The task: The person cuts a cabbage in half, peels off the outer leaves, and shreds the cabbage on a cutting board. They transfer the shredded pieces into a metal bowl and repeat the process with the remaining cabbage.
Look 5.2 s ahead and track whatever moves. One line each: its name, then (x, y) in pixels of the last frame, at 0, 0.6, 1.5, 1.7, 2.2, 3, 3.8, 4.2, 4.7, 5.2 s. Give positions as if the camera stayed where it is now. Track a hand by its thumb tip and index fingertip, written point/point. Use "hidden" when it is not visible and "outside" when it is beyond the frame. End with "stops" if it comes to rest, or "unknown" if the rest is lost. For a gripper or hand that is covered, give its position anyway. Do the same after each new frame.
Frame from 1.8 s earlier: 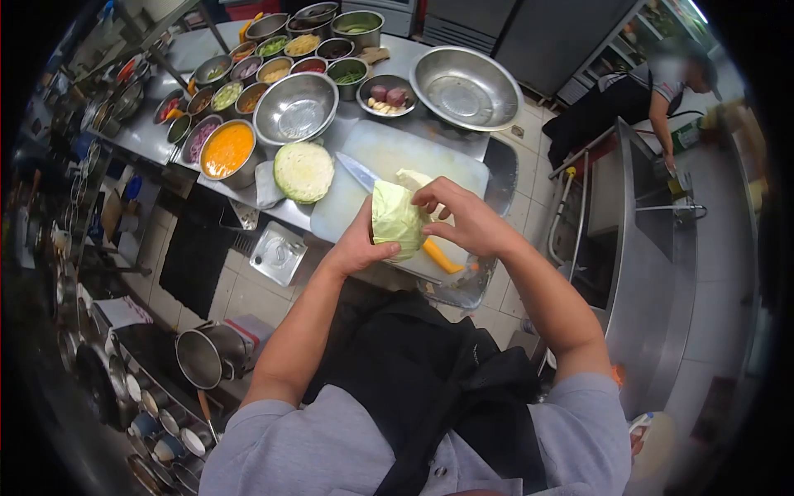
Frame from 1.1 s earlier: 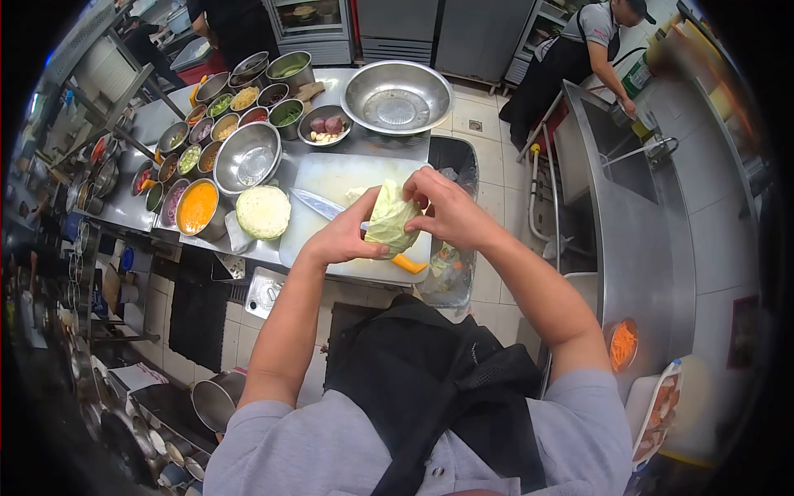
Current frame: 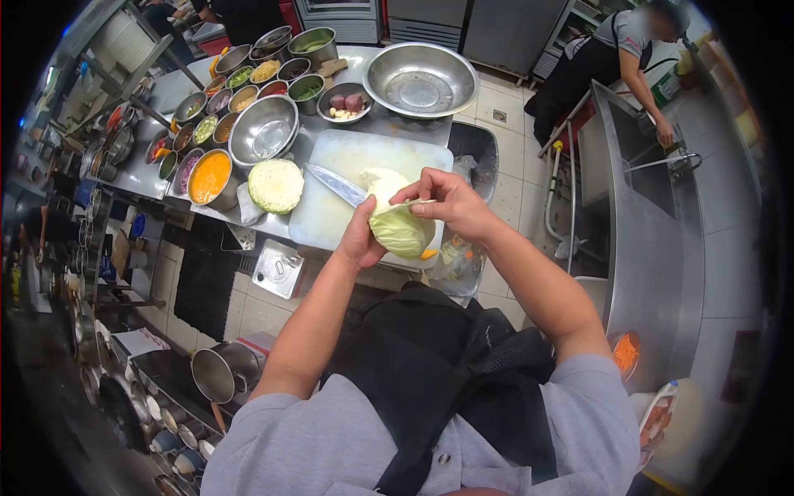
large cabbage wedge: (399, 221) (441, 198) (440, 206) (383, 224) (334, 235) (310, 265) (314, 229) (323, 224) (348, 189) (333, 202)
pale cabbage wedge: (384, 182) (384, 182) (384, 182) (384, 182) (384, 182) (384, 182) (384, 182) (347, 144) stops
green outer cabbage leaf: (402, 227) (492, 196) (502, 170) (478, 204) (460, 194) hidden hidden hidden hidden hidden
left hand: (371, 191)/(406, 193) (421, 169)/(448, 175) (434, 184)/(446, 187) (365, 204)/(387, 204) (327, 238)/(333, 221) (304, 269)/(312, 249) (316, 238)/(308, 209) (337, 232)/(313, 206) (364, 202)/(331, 166) (348, 204)/(319, 176)
right hand: (410, 204)/(428, 199) (488, 203)/(495, 201) (502, 168)/(500, 158) (475, 207)/(483, 184) (492, 334)/(485, 320) (360, 364)/(352, 354) (413, 196)/(421, 171) (351, 161)/(361, 141) (347, 181)/(344, 173) (342, 182)/(335, 177)

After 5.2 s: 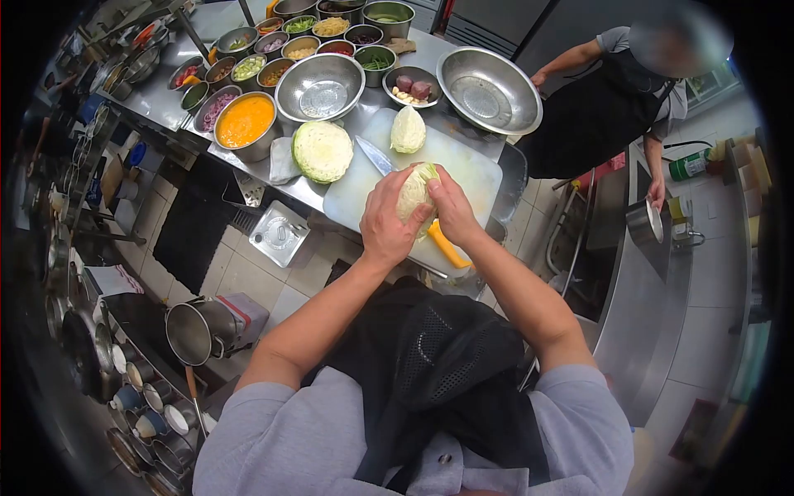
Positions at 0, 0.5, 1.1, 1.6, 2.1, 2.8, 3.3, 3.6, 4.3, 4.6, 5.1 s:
chef's knife with yellow handle: (409, 201) (409, 201) (409, 201) (409, 201) (409, 201) (419, 182) (425, 182) (425, 182) (474, 227) (484, 239) (468, 235)
large cabbage wedge: (417, 196) (388, 210) (399, 214) (414, 228) (450, 155) stops
small cabbage heart piece: hidden hidden (378, 208) (368, 213) (373, 189) (395, 201) (390, 193) (398, 197) (449, 231) stops
small cabbage scrap: (422, 233) (422, 233) (422, 233) (422, 233) (422, 233) (422, 233) (449, 240) (497, 253) hidden hidden hidden
left hand: (438, 205)/(412, 164) (387, 194)/(387, 178) (374, 182)/(391, 175) (343, 184)/(367, 189) (378, 185)/(371, 171) (401, 209)/(413, 192) (447, 235)/(451, 224) (412, 208)/(416, 195) (447, 235)/(450, 221) stops
right hand: (429, 177)/(416, 167) (384, 200)/(384, 179) (410, 192)/(410, 178) (427, 213)/(419, 200) (467, 151)/(468, 151) (452, 212)/(451, 198) (448, 230)/(451, 227) (492, 255)/(497, 246) (498, 254)/(498, 246) (518, 270)/(516, 263) (499, 265)/(498, 259)

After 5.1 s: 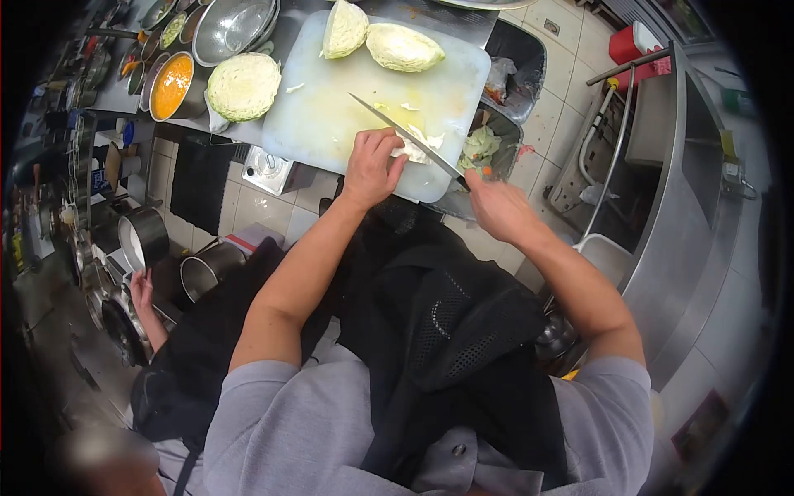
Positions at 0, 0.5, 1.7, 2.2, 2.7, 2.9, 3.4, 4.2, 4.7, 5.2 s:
chef's knife with yellow handle: (428, 153) (421, 154) (400, 150) (401, 156) (475, 137) (512, 149) (530, 175) (559, 210) (546, 179) (487, 160)
large cabbage wedge: (403, 48) (403, 48) (403, 48) (403, 48) (403, 48) (403, 48) (403, 48) (403, 48) (410, 64) (393, 135)
small cabbage heart piece: (411, 148) (412, 145) (414, 141) (419, 140) (417, 142) (424, 144) (401, 124) outside stops
left hand: (403, 153)/(401, 140) (398, 153)/(397, 143) (390, 154)/(384, 145) (388, 153)/(382, 144) (410, 168)/(414, 130) (427, 161)/(444, 133) (420, 138)/(417, 121) (446, 16)/outside (411, 67)/(424, 38) (392, 149)/(390, 122)
right hand: (480, 192)/(479, 183) (470, 191)/(468, 181) (452, 187)/(451, 178) (455, 199)/(457, 189) (494, 191)/(502, 181) (519, 197)/(522, 193) (529, 216)/(530, 208) (543, 240)/(548, 230) (548, 227)/(552, 220) (514, 203)/(517, 193)

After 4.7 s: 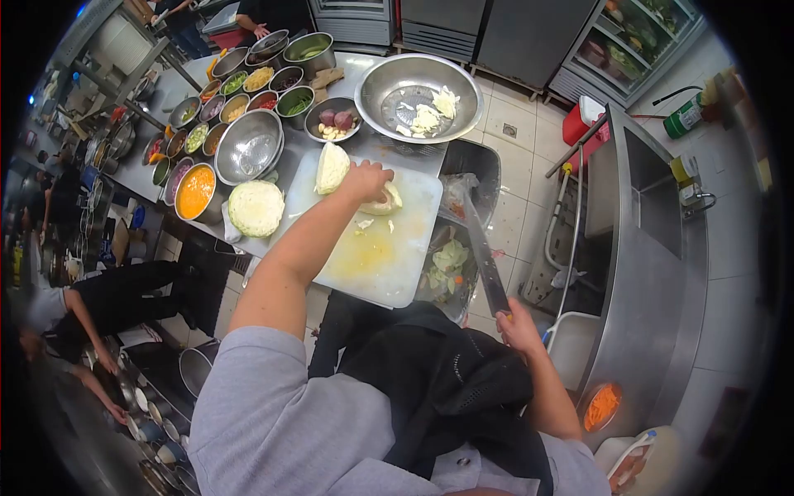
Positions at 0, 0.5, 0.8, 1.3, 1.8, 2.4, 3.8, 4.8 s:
chef's knife with yellow handle: (489, 273) (439, 267) (409, 263) (397, 268) (390, 265) (386, 263) (381, 265) (383, 274)
large cabbage wedge: (380, 197) (368, 255) (364, 256) (366, 259) (366, 253) (368, 254) (363, 252) (363, 249)
left hand: (380, 200)/(389, 175) (367, 266)/(365, 245) (362, 250)/(364, 241) (371, 259)/(374, 249) (371, 259)/(372, 251) (366, 254)/(367, 249) (353, 254)/(354, 250) (360, 259)/(361, 253)
right hand: (498, 311)/(502, 305) (464, 297)/(466, 289) (444, 290)/(444, 282) (433, 306)/(431, 296) (424, 299)/(422, 289) (420, 296)/(419, 286) (415, 297)/(414, 288) (414, 309)/(416, 297)

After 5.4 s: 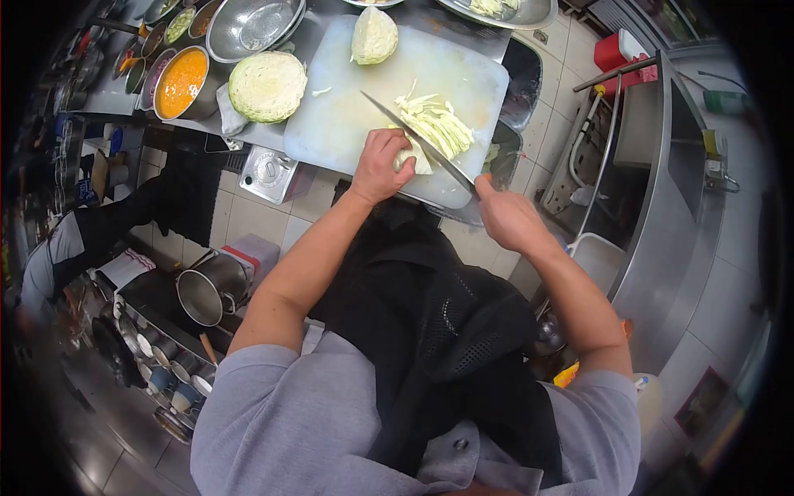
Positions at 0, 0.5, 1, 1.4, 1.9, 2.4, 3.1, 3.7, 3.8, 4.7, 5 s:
chef's knife with yellow handle: (439, 159) (449, 172) (428, 156) (445, 172) (422, 158) (436, 175) (423, 161) (421, 172) (413, 164) (418, 169) (417, 160)
left hand: (410, 156)/(409, 143) (411, 157)/(409, 143) (407, 163)/(404, 148) (408, 165)/(407, 147) (411, 170)/(406, 153) (406, 169)/(399, 153) (398, 172)/(396, 156) (398, 165)/(394, 149) (399, 166)/(395, 149) (391, 160)/(385, 150) (394, 164)/(387, 150)
right hand: (487, 203)/(489, 191) (501, 217)/(500, 205) (469, 192)/(471, 180) (492, 214)/(493, 202) (462, 196)/(464, 184) (491, 215)/(487, 201) (468, 201)/(468, 189) (470, 216)/(467, 205) (458, 209)/(456, 199) (468, 207)/(467, 196) (460, 200)/(464, 187)

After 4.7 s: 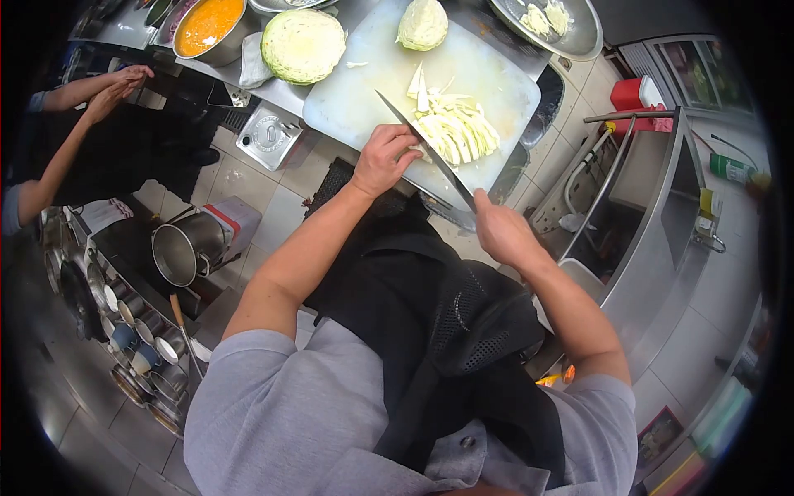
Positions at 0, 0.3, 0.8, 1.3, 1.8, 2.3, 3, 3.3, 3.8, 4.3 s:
chef's knife with yellow handle: (442, 165) (442, 156) (513, 220) (485, 199) (492, 182) (597, 77) (555, 194) (567, 211) (564, 223) (574, 224)
large cabbage wedge: (449, 130) (449, 129) (450, 130) (464, 116) (451, 90) (540, 1) stops
left hand: (416, 150)/(414, 138) (418, 154)/(416, 139) (419, 158)/(490, 137) (482, 145)/(505, 112) (496, 111)/(485, 74) outside (438, 109)/(433, 83) (442, 123)/(437, 89) (475, 116)/(481, 111) outside
right hand: (483, 213)/(484, 202) (475, 205)/(481, 192) (513, 257)/(507, 249) (483, 225)/(478, 208) (495, 202)/(486, 187) (597, 80)/(590, 74) (555, 227)/(551, 214) (562, 243)/(557, 233) (557, 251)/(554, 242) (561, 252)/(560, 240)

